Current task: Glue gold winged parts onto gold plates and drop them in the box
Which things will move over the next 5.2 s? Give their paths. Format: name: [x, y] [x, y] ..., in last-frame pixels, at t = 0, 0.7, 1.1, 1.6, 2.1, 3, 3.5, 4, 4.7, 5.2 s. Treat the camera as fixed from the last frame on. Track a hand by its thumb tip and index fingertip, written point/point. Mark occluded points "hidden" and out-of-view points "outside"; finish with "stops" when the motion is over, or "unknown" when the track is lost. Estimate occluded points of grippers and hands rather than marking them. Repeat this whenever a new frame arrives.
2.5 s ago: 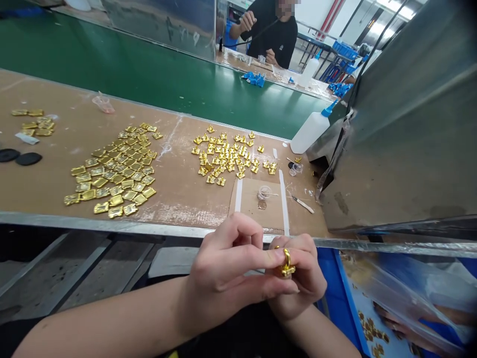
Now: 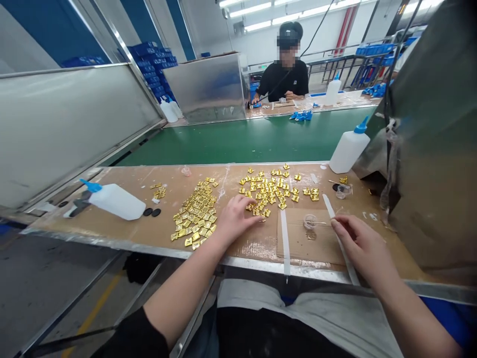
rectangular gold plate: [215, 184] [223, 184] [291, 220] [301, 236] [300, 237] [298, 235] stops
thin wooden glue stick: [322, 223] [316, 219] [312, 218] [314, 234] [308, 236] [320, 220] [307, 234] [307, 234] [307, 234] [313, 221]
left hand: [258, 212]/[252, 202] [229, 185]/[225, 182] [298, 226]/[296, 217] [304, 244]/[301, 233] [303, 245]/[302, 234] [300, 241]/[300, 232] [302, 243]/[300, 232] [301, 243]/[300, 232] [300, 242]/[301, 233] [302, 240]/[299, 229]
right hand: [332, 223]/[332, 224] [315, 219]/[326, 232] [317, 216]/[329, 226] [324, 228]/[332, 248] [313, 230]/[325, 248] [328, 217]/[340, 235] [313, 228]/[326, 247] [314, 229]/[328, 246] [311, 229]/[326, 247] [319, 217]/[334, 235]

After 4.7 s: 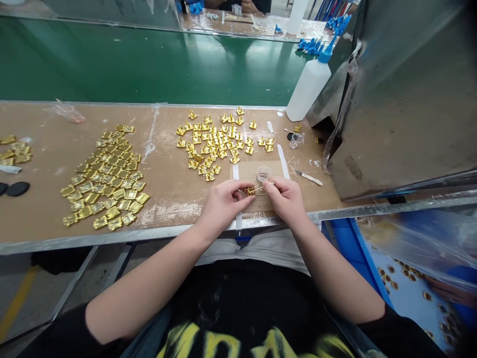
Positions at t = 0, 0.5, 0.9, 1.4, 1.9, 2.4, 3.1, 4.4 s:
rectangular gold plate: [251, 190] [247, 189] [238, 190] [235, 191] [252, 199] [255, 209] [252, 212] [259, 220]
gold winged ring part: hidden hidden hidden hidden hidden [269, 205] [266, 204] [255, 222]
thin wooden glue stick: [259, 188] [266, 173] [270, 175] stops
left hand: [253, 197]/[254, 187] [255, 194]/[252, 183] [256, 197]/[247, 186] [257, 206]/[244, 187] [266, 212]/[259, 195] [264, 227]/[261, 210] [260, 229]/[255, 212] [270, 248]/[254, 216]
right hand: [264, 182]/[277, 197] [273, 169]/[285, 185] [335, 197]/[328, 200] outside unknown

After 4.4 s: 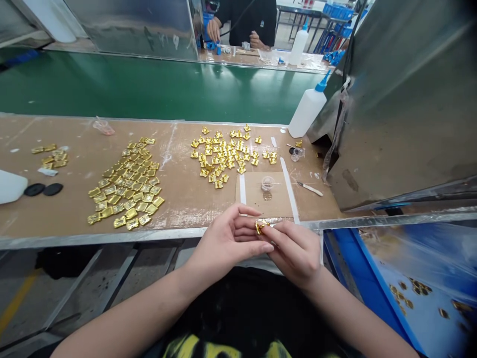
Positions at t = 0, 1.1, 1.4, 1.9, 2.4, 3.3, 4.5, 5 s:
rectangular gold plate: [262, 226] [269, 245] [280, 252] [249, 220] [204, 184] [191, 169] stops
gold winged ring part: [259, 228] [267, 234] [277, 240] [248, 212] [203, 181] [191, 168] stops
rectangular gold plate: [150, 141] [150, 141] [150, 141] [150, 141] [150, 141] [147, 142] [257, 198] [256, 197]
thin wooden glue stick: [273, 184] [273, 184] [273, 184] [273, 184] [273, 184] [272, 181] [267, 195] [269, 191]
left hand: [274, 246]/[259, 219] [279, 261]/[268, 241] [284, 263]/[273, 248] [253, 230]/[244, 212] [208, 190]/[204, 173] [154, 143]/[147, 142] [263, 206]/[261, 194] [261, 204]/[260, 192]
right hand: [265, 237]/[258, 229] [274, 249]/[267, 241] [278, 251]/[271, 247] [250, 220]/[246, 220] [246, 217]/[240, 208] [273, 183]/[284, 195] [275, 188]/[281, 203] [278, 184]/[285, 199]

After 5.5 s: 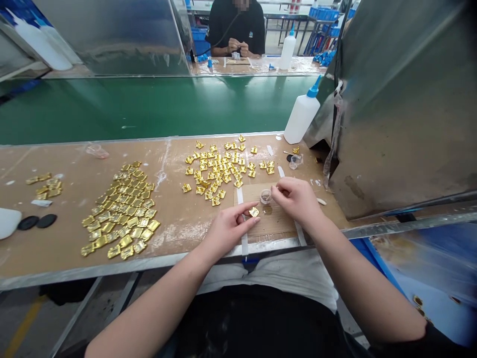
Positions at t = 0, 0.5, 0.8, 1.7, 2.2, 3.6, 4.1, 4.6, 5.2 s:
rectangular gold plate: [254, 212] [254, 213] [252, 215] [251, 214] [252, 213] hidden hidden [273, 229] hidden
gold winged ring part: hidden hidden hidden hidden hidden hidden hidden outside [299, 228]
thin wooden glue stick: [271, 193] [264, 209] [262, 210] [263, 210] [262, 211] [272, 198] stops
right hand: [275, 189]/[287, 200] [271, 201]/[281, 217] [270, 202]/[280, 218] [273, 201]/[282, 218] [268, 204]/[279, 219] outside/[444, 218] [432, 137]/[440, 132] outside/[473, 230] [312, 235]/[302, 244]

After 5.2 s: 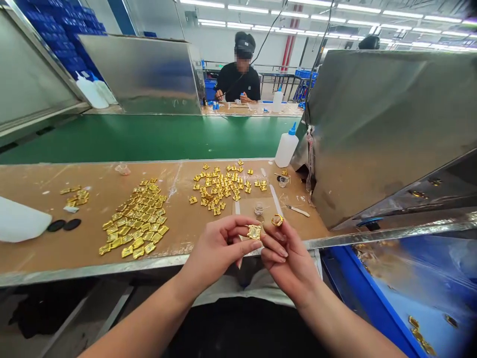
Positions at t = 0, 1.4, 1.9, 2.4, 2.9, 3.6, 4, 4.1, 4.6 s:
rectangular gold plate: [253, 232] [245, 235] [236, 235] [237, 239] [245, 235] [249, 236] [250, 233] [250, 232] [256, 233]
gold winged ring part: [277, 220] [257, 222] [257, 225] [258, 226] [252, 229] [252, 230] [249, 229] [250, 228] [257, 228]
left hand: [262, 242]/[259, 226] [250, 241]/[245, 232] [247, 238]/[239, 231] [252, 246]/[242, 238] [254, 239]/[249, 233] [255, 241]/[251, 235] [255, 241]/[251, 231] [255, 243]/[252, 231] [251, 252]/[255, 229]
right hand: [284, 221]/[281, 234] [257, 226]/[257, 232] [257, 227]/[257, 235] [259, 230]/[259, 236] [253, 236]/[251, 238] [255, 236]/[250, 235] [259, 243]/[248, 232] [258, 243]/[248, 231] [261, 234]/[254, 231]

